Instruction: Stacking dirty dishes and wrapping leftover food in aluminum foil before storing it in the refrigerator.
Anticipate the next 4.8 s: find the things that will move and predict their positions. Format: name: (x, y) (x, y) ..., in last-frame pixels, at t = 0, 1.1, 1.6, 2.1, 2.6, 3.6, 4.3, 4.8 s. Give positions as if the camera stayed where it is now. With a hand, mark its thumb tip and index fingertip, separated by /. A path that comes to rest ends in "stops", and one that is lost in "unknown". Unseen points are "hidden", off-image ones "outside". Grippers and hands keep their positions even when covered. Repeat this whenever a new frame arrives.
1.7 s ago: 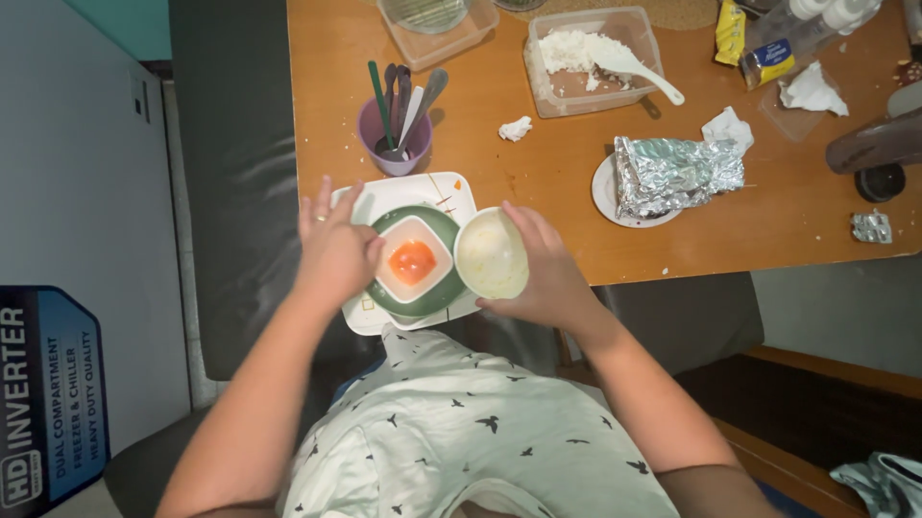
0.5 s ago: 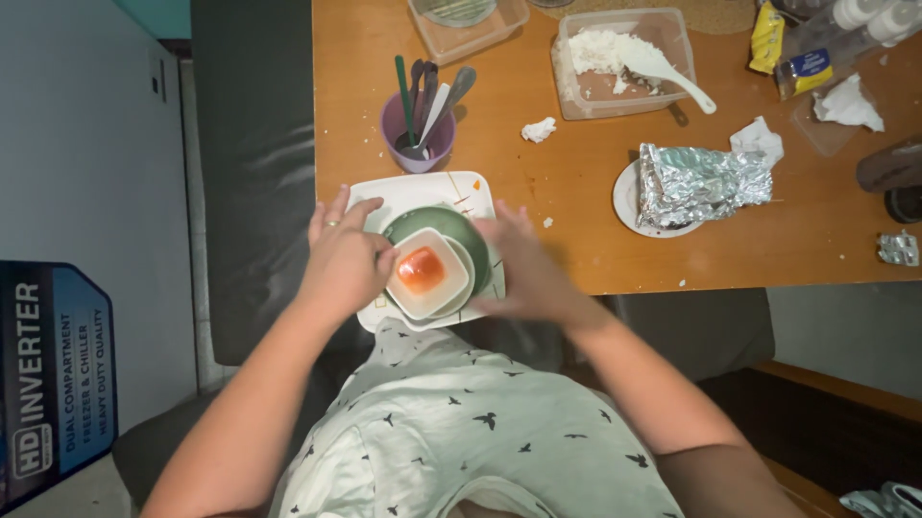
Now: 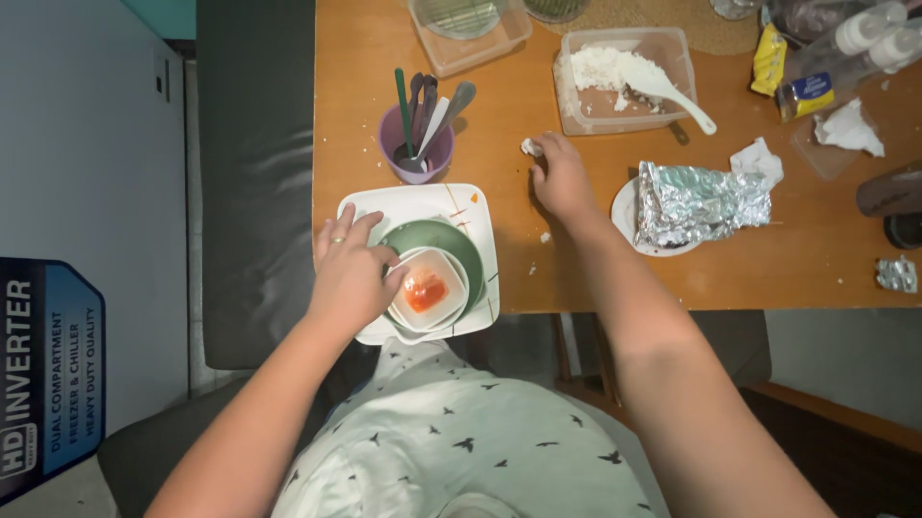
square white sauce dish: (425, 289) hidden (410, 304) stops
crumpled tissue wad: (532, 147) hidden (454, 243) stops
foil-wrapped food skewers: (699, 201) (699, 201) (692, 217) (684, 219) (629, 210) (604, 207) (592, 217) (602, 213)
small round white plate: (655, 216) (655, 216) (653, 230) (654, 226) (601, 206) (651, 198) stops
left hand: (402, 274)/(394, 268) (495, 238)/(491, 216) (606, 238)/(596, 234) (599, 227)/(597, 218) (534, 186)/(531, 182) (584, 248)/(587, 244) (576, 261)/(580, 259) (596, 266)/(599, 256)
right hand: (536, 167)/(534, 143) (690, 200)/(691, 196) (773, 224)/(775, 217) (775, 243)/(772, 232) (709, 268)/(703, 249) (696, 234)/(691, 228) (685, 215)/(681, 219) (678, 236)/(667, 230)

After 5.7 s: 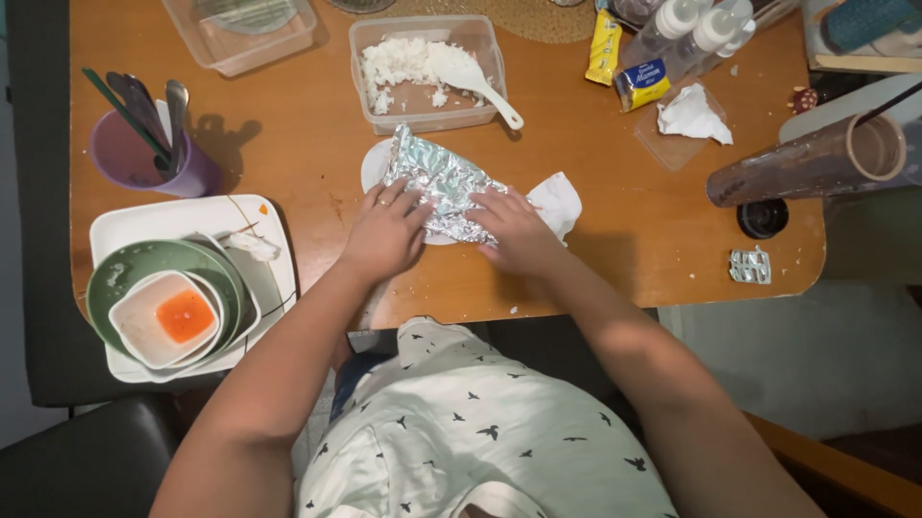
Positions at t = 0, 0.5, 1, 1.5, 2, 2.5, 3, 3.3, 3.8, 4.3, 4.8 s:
left hand: (419, 232)/(430, 204) (419, 236)/(432, 215) (419, 233)/(419, 221) (437, 229)/(444, 214) (439, 205)/(440, 194) (439, 207)/(439, 195) (434, 217)/(444, 204) (388, 220)/(394, 178) (390, 201)/(385, 198) (406, 182)/(406, 168) (420, 189)/(425, 188)
right hand: (484, 251)/(468, 221) (498, 248)/(487, 226) (491, 245)/(484, 230) (485, 231)/(489, 221) (516, 231)/(519, 226) (513, 231)/(516, 219) (475, 234)/(479, 209) (477, 215)/(479, 212) (467, 229)/(472, 208) (463, 207)/(473, 205) (466, 230)/(474, 210)

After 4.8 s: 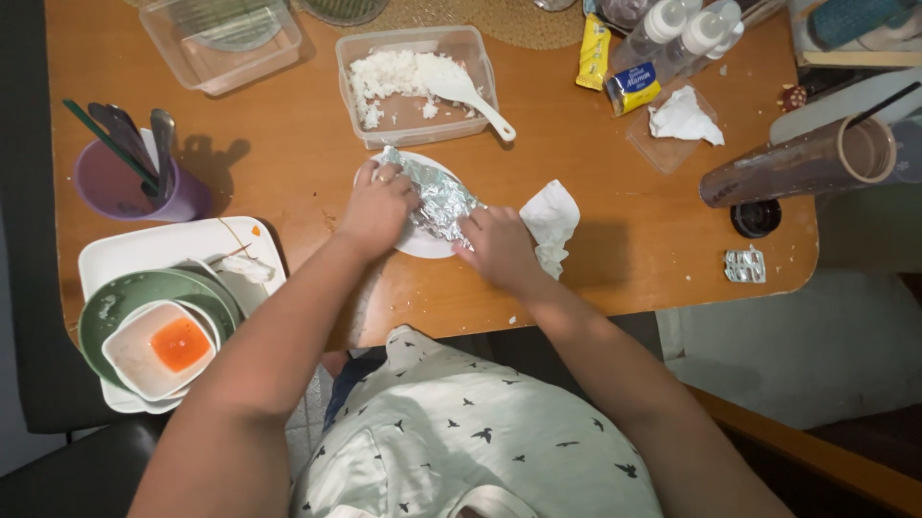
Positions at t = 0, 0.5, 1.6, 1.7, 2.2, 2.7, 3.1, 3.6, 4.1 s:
foil-wrapped food skewers: (434, 199) (433, 201) (436, 200) (433, 200) (415, 192) stops
white paper napkin: (550, 220) (550, 220) (550, 220) (550, 220) (550, 225) (579, 223) (530, 200) (412, 202) (267, 158)
small tissue scrap: hidden hidden (513, 269) (527, 271) (565, 251) hidden hidden hidden hidden
left hand: (405, 207)/(410, 205) (394, 219)/(405, 206) (433, 246)/(447, 229) (434, 243)/(444, 229) (536, 236)/(533, 188) (586, 238)/(587, 204) (525, 196)/(532, 184) (411, 209)/(411, 186) (269, 173)/(265, 156)
right hand: (452, 248)/(459, 227) (463, 254)/(461, 225) (519, 284)/(523, 281) (535, 285)/(539, 280) (554, 248)/(568, 232) (577, 230)/(585, 215) (537, 226)/(541, 199) (446, 225)/(441, 204) (411, 224)/(405, 209)

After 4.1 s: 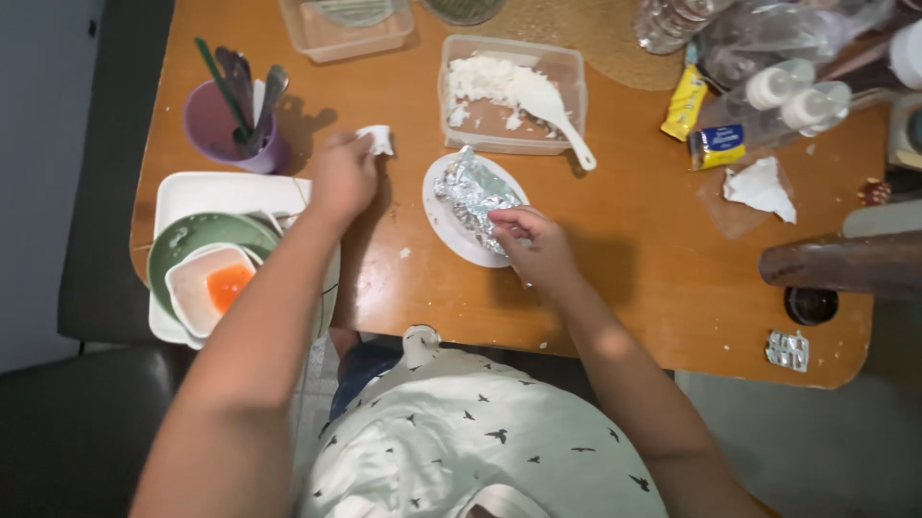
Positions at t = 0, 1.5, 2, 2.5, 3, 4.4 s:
foil-wrapped food skewers: (483, 201) (483, 201) (483, 201) (483, 201) (483, 201) (354, 240)
small round white plate: (475, 210) (475, 210) (475, 210) (475, 210) (475, 210) (323, 228)
white paper napkin: (375, 140) (361, 186) (285, 176) (301, 195) (301, 195) hidden
left hand: (369, 153)/(369, 136) (353, 197)/(360, 188) (321, 182)/(317, 182) (422, 221)/(418, 225) (448, 249)/(455, 252) (290, 325)/(279, 274)
right hand: (493, 232)/(489, 217) (525, 233)/(516, 222) (532, 231)/(524, 221) (554, 222)/(546, 212) (543, 204)/(533, 199) (412, 245)/(398, 220)

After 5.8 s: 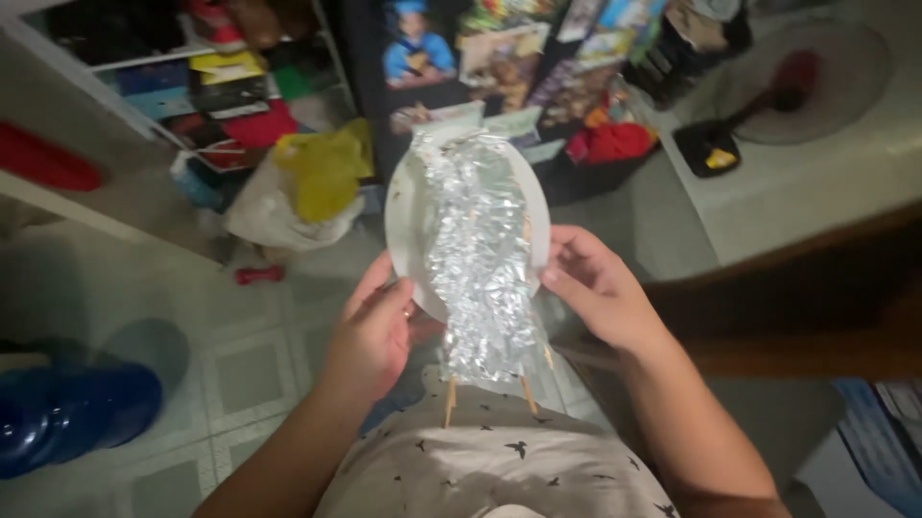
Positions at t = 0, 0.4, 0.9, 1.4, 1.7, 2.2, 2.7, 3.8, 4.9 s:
foil-wrapped food skewers: (480, 256) (338, 110) (426, 71) (460, 4) (458, 9) outside outside outside outside
small round white plate: (465, 230) (322, 81) (416, 56) outside outside outside outside outside outside
black refrigerator door with photos: (511, 94) (511, 94) (527, 71) (582, 43) (560, 39) (564, 32) (588, 8) outside outside
left hand: (402, 282)/(416, 241) (285, 146)/(298, 119) (396, 104)/(393, 91) (423, 35)/(425, 29) (424, 31)/(429, 28) (448, 17)/(453, 14) (480, 0)/outside outside outside
right hand: (548, 272)/(537, 238) (424, 52)/(417, 45) (458, 30)/(466, 24) (543, 8)/(550, 1) (535, 16)/outside outside outside outside outside

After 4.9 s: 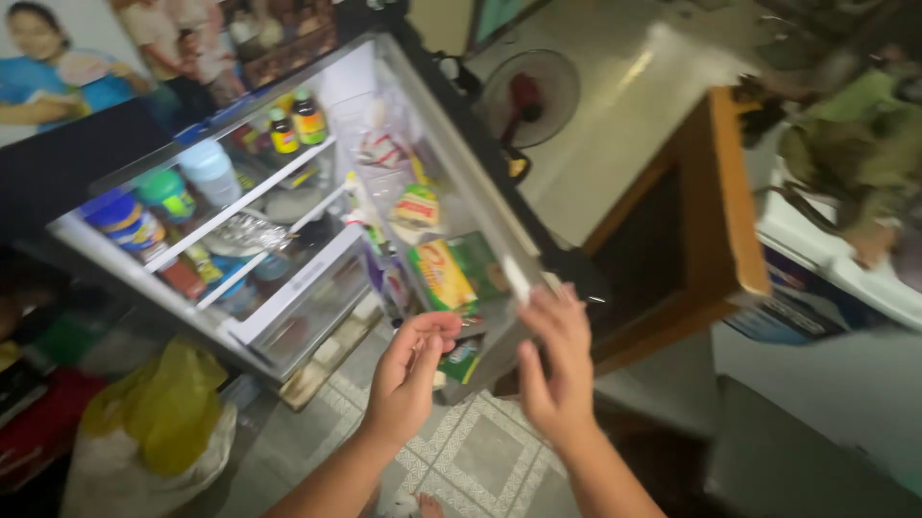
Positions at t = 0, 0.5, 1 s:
black refrigerator door with photos: (461, 230) (402, 211) (289, 207)
left hand: (438, 338)/(452, 319) (478, 310)/(489, 281) (352, 337)/(370, 304)
right hand: (525, 346)/(525, 310) (500, 305)/(504, 269) (411, 310)/(404, 280)

